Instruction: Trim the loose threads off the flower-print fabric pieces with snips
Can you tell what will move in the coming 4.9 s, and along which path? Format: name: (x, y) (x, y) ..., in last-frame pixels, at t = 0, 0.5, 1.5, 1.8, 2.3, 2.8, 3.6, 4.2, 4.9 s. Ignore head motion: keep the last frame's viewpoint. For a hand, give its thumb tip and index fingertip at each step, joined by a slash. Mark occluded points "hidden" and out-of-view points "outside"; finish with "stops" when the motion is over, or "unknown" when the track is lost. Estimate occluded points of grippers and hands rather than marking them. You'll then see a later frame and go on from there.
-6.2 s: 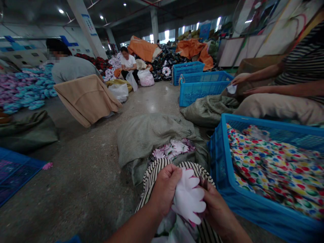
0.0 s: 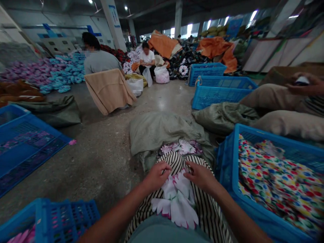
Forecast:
small metal thread snips: (189, 168) (195, 165) (195, 163) (194, 164) (199, 159) (204, 158) (199, 164) (191, 160) (192, 162)
white and pink flower-print fabric piece: (177, 187) (180, 189) (184, 170) (182, 169) (186, 171) (190, 170) (185, 173) (180, 163) (182, 163)
left hand: (169, 171)/(171, 173) (181, 182)/(185, 184) (187, 165)/(188, 166) (184, 158)/(186, 157) (184, 159)/(184, 161) (184, 158)/(182, 163) (185, 162)/(183, 165) (174, 161)/(180, 156) (175, 165)/(182, 161)
right hand: (186, 175)/(186, 170) (190, 166)/(193, 171) (189, 163)/(187, 161) (186, 163)/(187, 168) (192, 158)/(192, 164) (196, 155)/(198, 165) (190, 161)/(193, 168) (192, 157)/(184, 166) (191, 158)/(186, 170)

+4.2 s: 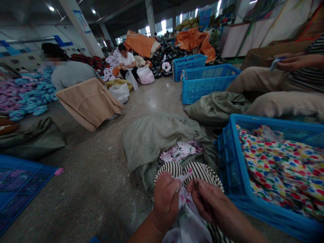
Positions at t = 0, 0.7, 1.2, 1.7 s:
small metal thread snips: (196, 185) (199, 187) (205, 189) hidden
left hand: (176, 189)/(182, 184) (178, 196)/(186, 192) (180, 197)/(187, 198) (181, 198)/(186, 200)
right hand: (197, 181)/(190, 195) (196, 183)/(193, 198) (209, 200)/(205, 194) unknown

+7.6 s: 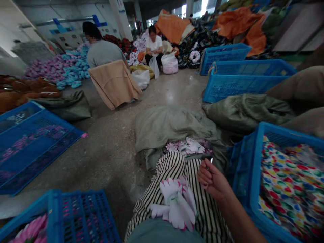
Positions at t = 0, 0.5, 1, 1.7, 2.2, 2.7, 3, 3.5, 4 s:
small metal thread snips: (210, 164) (209, 165) hidden hidden (215, 162) (199, 171) (200, 171) (203, 173) (203, 172)
white and pink flower-print fabric piece: (175, 191) (176, 184) (196, 168) (198, 164) (188, 167) (189, 172) (191, 174) (195, 175) (195, 174)

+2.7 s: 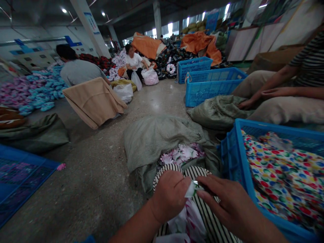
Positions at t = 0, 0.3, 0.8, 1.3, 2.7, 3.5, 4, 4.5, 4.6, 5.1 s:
small metal thread snips: (199, 185) (200, 185) (203, 186) (203, 184) (219, 177) hidden hidden hidden hidden hidden
white and pink flower-print fabric piece: (189, 190) (192, 191) (195, 191) (196, 189) (192, 184) (188, 176) (190, 178) (190, 177) (190, 175) (198, 178)
left hand: (191, 188)/(192, 182) (192, 190)/(193, 183) (193, 189)/(194, 184) (196, 189)/(195, 185) (189, 182)/(192, 184) (183, 175)/(188, 176) (186, 176)/(190, 179) (185, 163)/(185, 166) (185, 163)/(185, 164) (190, 168)/(195, 169)
right hand: (200, 192)/(194, 184) (202, 192)/(196, 190) (203, 193)/(198, 187) (204, 191)/(199, 184) (221, 180)/(213, 174) (200, 195)/(189, 196) (195, 184)/(187, 183) (205, 175)/(200, 170) (202, 178)/(196, 172) (207, 171)/(205, 172)

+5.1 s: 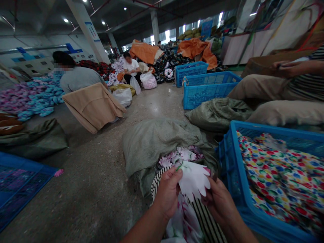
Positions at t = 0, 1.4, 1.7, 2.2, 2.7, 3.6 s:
small metal thread snips: hidden (195, 177) (209, 166) (198, 180) (198, 182) (198, 183)
white and pink flower-print fabric piece: (193, 180) (192, 193) (193, 186) (193, 194) (194, 197) (194, 201)
left hand: (184, 170)/(189, 170) (190, 182)/(191, 192) (189, 181)/(188, 193) (190, 184)/(190, 194) (194, 190)/(193, 200) (194, 189)/(193, 199)
right hand: (201, 173)/(200, 173) (198, 185)/(190, 175) (211, 170)/(207, 162) (199, 187)/(194, 176) (200, 185)/(193, 180) (198, 191)/(192, 183)

